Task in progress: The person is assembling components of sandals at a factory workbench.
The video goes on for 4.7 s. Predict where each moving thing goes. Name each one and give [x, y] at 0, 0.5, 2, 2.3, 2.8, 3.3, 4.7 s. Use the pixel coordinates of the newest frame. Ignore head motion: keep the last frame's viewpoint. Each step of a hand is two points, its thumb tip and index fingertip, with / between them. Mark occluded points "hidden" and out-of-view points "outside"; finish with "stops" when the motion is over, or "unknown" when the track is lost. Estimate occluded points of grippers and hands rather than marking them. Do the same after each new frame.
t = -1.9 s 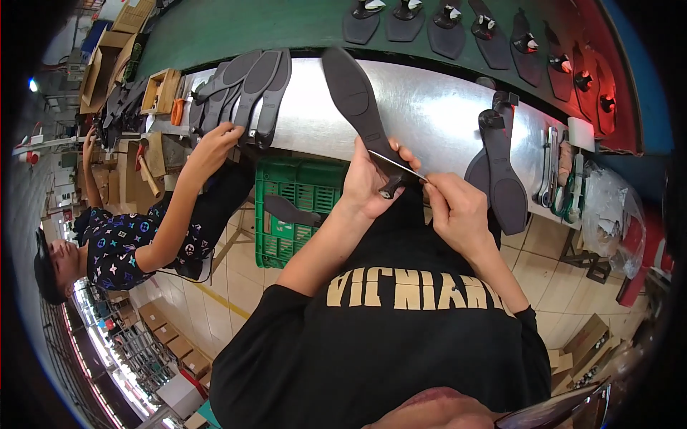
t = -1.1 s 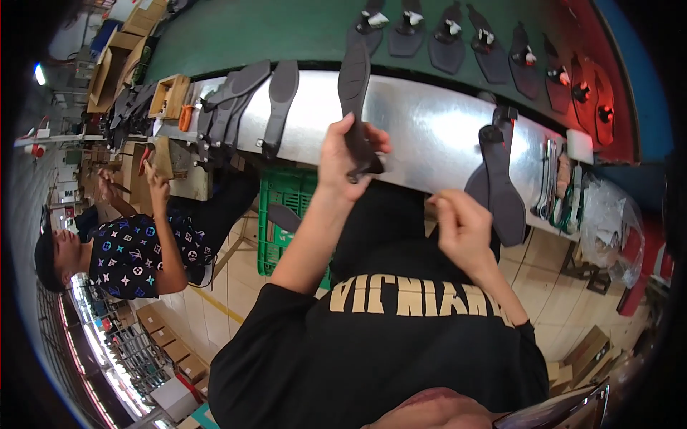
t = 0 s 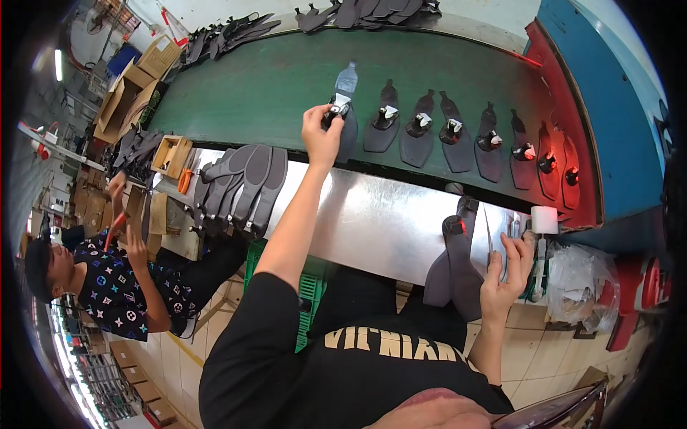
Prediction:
black sandal sole: [343, 110] [445, 270] [402, 289] [400, 289] [398, 296] stops
black heel with white patch: [335, 110] [383, 268] [371, 268] [371, 273] [377, 286] [383, 273] [372, 285]
left hand: [339, 120]/[332, 109] [375, 275]/[383, 260] [364, 277]/[369, 256] [361, 281]/[370, 262] [360, 288]/[378, 275] [367, 278]/[385, 260] [371, 265]/[383, 270]
right hand: [496, 255]/[504, 236] [444, 282]/[448, 258] [398, 301]/[400, 274] [394, 299]/[396, 274] [392, 301]/[393, 277] [391, 295]/[393, 285] [393, 291]/[401, 287]

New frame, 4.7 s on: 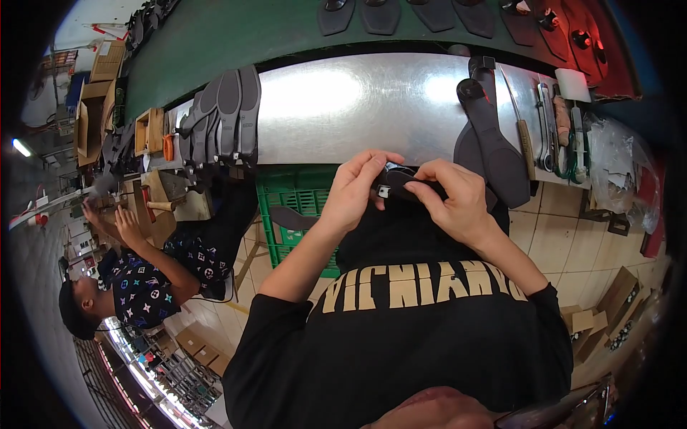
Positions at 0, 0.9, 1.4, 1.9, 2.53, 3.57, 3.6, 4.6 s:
metal file with wooden handle: [520, 122] [520, 122] [530, 104] [403, 172] [404, 181] [390, 168] [389, 169] [522, 95]
black sandal sole: [416, 188] [424, 198] [364, 92] [418, 97] [416, 137] [341, 94] [340, 92] [190, 117]
black heel with white patch: [388, 182] [379, 194] [334, 148] [369, 169] [355, 169] [368, 174] [368, 174] [170, 136]
left hand: [381, 157]/[398, 162] [383, 170]/[391, 168] [324, 129]/[337, 121] [366, 132]/[376, 138] [301, 142]/[364, 148] [333, 125]/[362, 146] [333, 125]/[361, 146] [179, 121]/[172, 119]
right hand: [415, 184]/[424, 178] [436, 171]/[434, 165] [524, 124]/[523, 106] [412, 180]/[401, 146] [406, 186]/[390, 159] [402, 178]/[403, 175] [401, 180]/[402, 177] [525, 120]/[521, 101]

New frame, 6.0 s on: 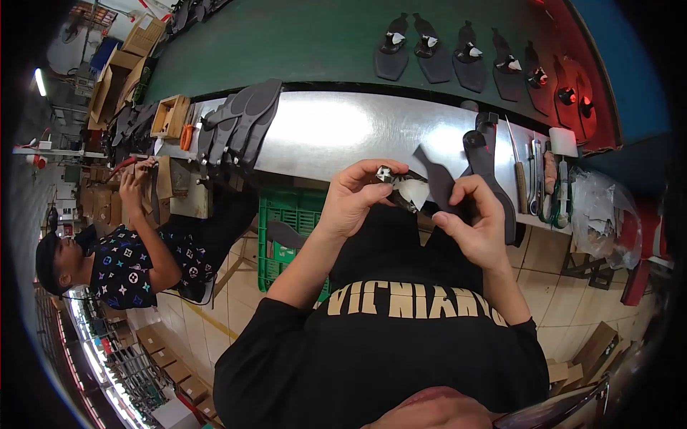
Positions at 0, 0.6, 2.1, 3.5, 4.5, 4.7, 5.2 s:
black sandal sole: [456, 195] [437, 212] [428, 225] [414, 221] [410, 235] [409, 235] [378, 138]
black heel with white patch: [401, 188] [396, 197] [406, 219] [394, 208] [392, 222] [385, 216] [350, 183]
left hand: [388, 188]/[395, 166] [385, 209]/[393, 184] [388, 224]/[409, 204] [390, 185]/[406, 182] [401, 211]/[407, 210] [391, 208]/[397, 201] [345, 167]/[357, 162]
right hand: [438, 216]/[454, 197] [433, 236]/[433, 203] [428, 239]/[425, 208] [423, 219]/[427, 209] [421, 220]/[424, 217] [444, 196]/[441, 191] [515, 162]/[517, 142]

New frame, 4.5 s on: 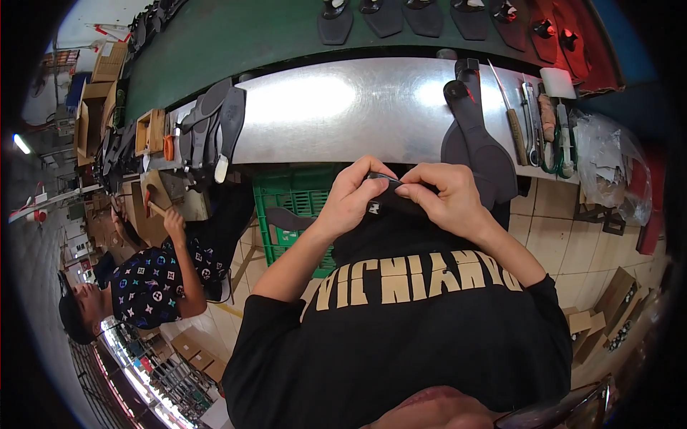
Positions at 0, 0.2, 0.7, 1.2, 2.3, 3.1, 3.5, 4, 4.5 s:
metal file with wooden handle: [510, 112] [510, 112] [502, 108] [386, 176] [397, 180] [393, 164] [389, 165] [383, 183] [373, 210]
black sandal sole: [406, 201] [410, 201] [352, 104] [390, 92] [415, 134] [368, 81] [346, 109] [335, 120] [344, 119]
black heel with white patch: [377, 195] [366, 191] [331, 159] [359, 173] [345, 173] [357, 172] [357, 175] [360, 183] [364, 170]
left hand: [383, 183]/[389, 180] [369, 184]/[374, 175] [322, 145]/[334, 136] [350, 137]/[363, 139] [285, 158]/[359, 156] [322, 120]/[359, 132] [318, 122]/[353, 138] [307, 132]/[355, 146] [313, 121]/[363, 135]
right hand: [405, 190]/[408, 186] [424, 162]/[421, 157] [505, 111]/[504, 88] [394, 183]/[384, 144] [403, 183]/[389, 171] [405, 173]/[400, 167] [401, 173]/[402, 171] [393, 189]/[396, 188] [386, 213]/[386, 212]

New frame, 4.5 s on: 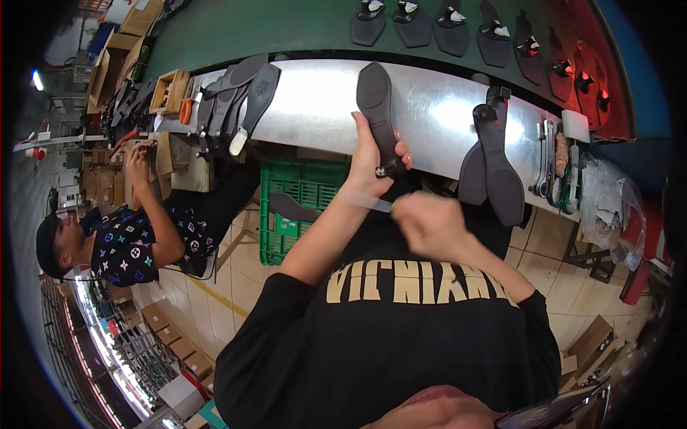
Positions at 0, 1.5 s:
metal file with wooden handle: [393, 208] [501, 123]
black sandal sole: [379, 116] [319, 73]
black heel with white patch: [388, 169] [330, 135]
left hand: [348, 111]/[393, 135] [321, 116]/[328, 96]
right hand: [405, 213]/[406, 212] [503, 142]/[497, 119]

